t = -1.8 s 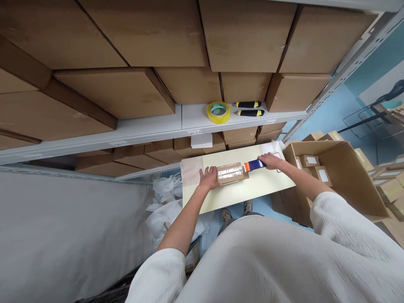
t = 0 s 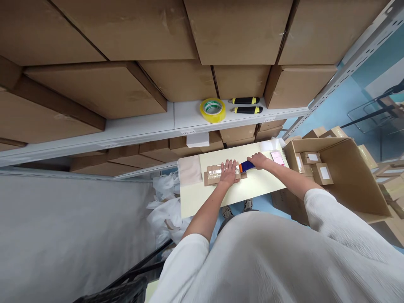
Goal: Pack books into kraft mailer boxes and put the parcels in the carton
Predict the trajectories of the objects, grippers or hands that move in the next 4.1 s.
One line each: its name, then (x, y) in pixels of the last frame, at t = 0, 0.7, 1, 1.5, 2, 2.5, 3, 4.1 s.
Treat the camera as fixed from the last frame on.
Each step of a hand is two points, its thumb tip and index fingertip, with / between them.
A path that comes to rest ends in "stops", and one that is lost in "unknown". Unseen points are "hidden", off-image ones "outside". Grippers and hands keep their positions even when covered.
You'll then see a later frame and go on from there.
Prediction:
blue and orange tape dispenser: (248, 166) (245, 165) (245, 165) (243, 165) (244, 167) (250, 168) (257, 162) (259, 165)
left hand: (239, 180)/(236, 160) (239, 179)/(236, 161) (240, 179)/(236, 161) (239, 179)/(236, 161) (239, 179)/(236, 161) (237, 179)/(235, 162) (239, 180)/(236, 161) (216, 173)/(206, 166)
right hand: (255, 168)/(250, 162) (256, 168)/(248, 162) (254, 167)/(247, 161) (251, 169)/(247, 163) (246, 168)/(244, 162) (255, 170)/(252, 165) (259, 161)/(261, 160) (232, 168)/(236, 160)

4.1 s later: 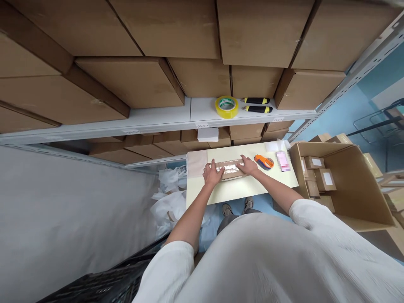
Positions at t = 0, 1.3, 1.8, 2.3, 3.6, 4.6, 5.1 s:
left hand: (222, 167)/(213, 160) (219, 172)/(219, 166) (221, 174)/(222, 164) (221, 175)/(221, 161) (215, 178)/(218, 167) (219, 178)/(220, 170) (192, 167)/(192, 165)
right hand: (238, 164)/(242, 157) (247, 164)/(247, 161) (244, 169)/(245, 161) (244, 167)/(243, 160) (242, 162)/(241, 157) (238, 177)/(236, 155) (238, 177)/(236, 156)

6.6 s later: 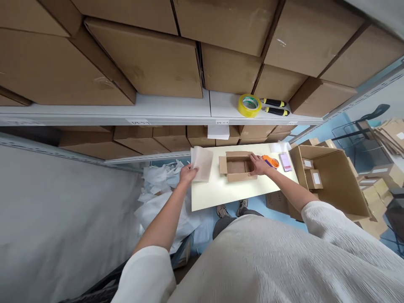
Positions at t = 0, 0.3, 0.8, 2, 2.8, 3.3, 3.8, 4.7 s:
thin book in white wrapping: (202, 164) (207, 156) (240, 156) (242, 166) (241, 167) (241, 167) (241, 167) hidden
left hand: (200, 168)/(198, 166) (198, 162)/(196, 160) (230, 159)/(232, 156) (230, 167)/(233, 165) (214, 162)/(215, 157) (220, 173)/(226, 167) (225, 180)/(227, 170) (230, 171)/(225, 167)
right hand: (248, 176)/(247, 153) (248, 176)/(246, 154) (248, 175)/(254, 150) (248, 176)/(247, 157) (258, 160)/(258, 152) (259, 160)/(258, 159) (254, 162)/(255, 152) (253, 159)/(252, 163)

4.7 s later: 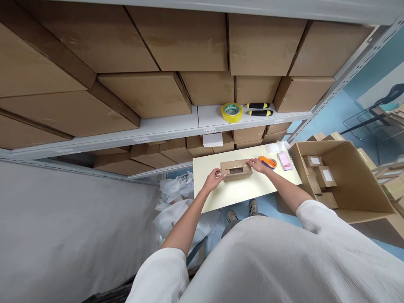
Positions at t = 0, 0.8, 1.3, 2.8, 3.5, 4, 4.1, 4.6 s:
blue and orange tape dispenser: (268, 162) (268, 162) (268, 159) (239, 161) (239, 162) (236, 162) (236, 162) (235, 166)
left hand: (225, 174)/(221, 171) (225, 171)/(222, 165) (229, 172)/(231, 171) (223, 173)/(229, 170) unknown
right hand: (247, 161)/(247, 164) (248, 168)/(246, 164) (260, 164)/(260, 163) (245, 168)/(241, 159) (246, 167)/(242, 158) (245, 168)/(242, 161) (244, 168)/(242, 161) (242, 172)/(240, 163)

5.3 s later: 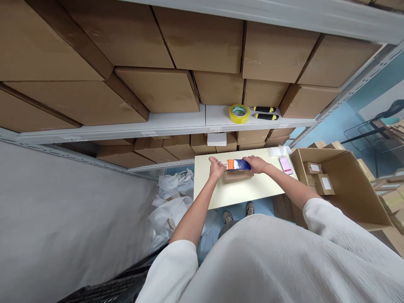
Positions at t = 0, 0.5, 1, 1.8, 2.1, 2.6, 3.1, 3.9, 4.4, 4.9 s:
blue and orange tape dispenser: (239, 165) (243, 165) (241, 166) (242, 165) (241, 165) (240, 166) (251, 166) (265, 166) (271, 163) (268, 165)
left hand: (221, 165)/(217, 158) (216, 167)/(210, 165) (216, 168)/(210, 169) (222, 171)/(219, 169) (223, 175)/(221, 168) (231, 181)/(229, 161) stops
right hand: (249, 171)/(244, 162) (253, 169)/(246, 160) (251, 168)/(244, 160) (251, 168)/(243, 160) (251, 168)/(243, 160) (250, 169)/(242, 160) (260, 167)/(252, 161) (272, 170)/(266, 161) (276, 166)/(272, 160) (275, 166)/(269, 160)

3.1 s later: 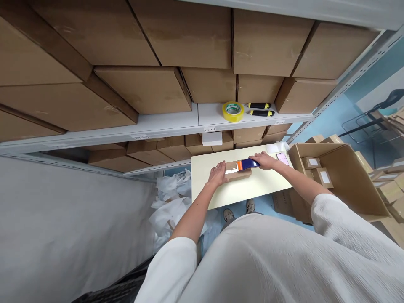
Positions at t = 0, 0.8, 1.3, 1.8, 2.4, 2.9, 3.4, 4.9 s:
blue and orange tape dispenser: (248, 164) (262, 163) (268, 160) (266, 162) (257, 163) (264, 160) (257, 164) (262, 157)
left hand: (228, 180)/(226, 161) (228, 181)/(227, 162) (226, 181)/(226, 162) (226, 181)/(228, 162) (235, 179)/(236, 161) stops
right hand: (257, 165)/(249, 159) (270, 167)/(263, 159) (274, 163)/(269, 157) (273, 163)/(267, 158) (263, 164)/(258, 159) (269, 163)/(265, 157) (261, 167)/(257, 161) (267, 162)/(264, 159)

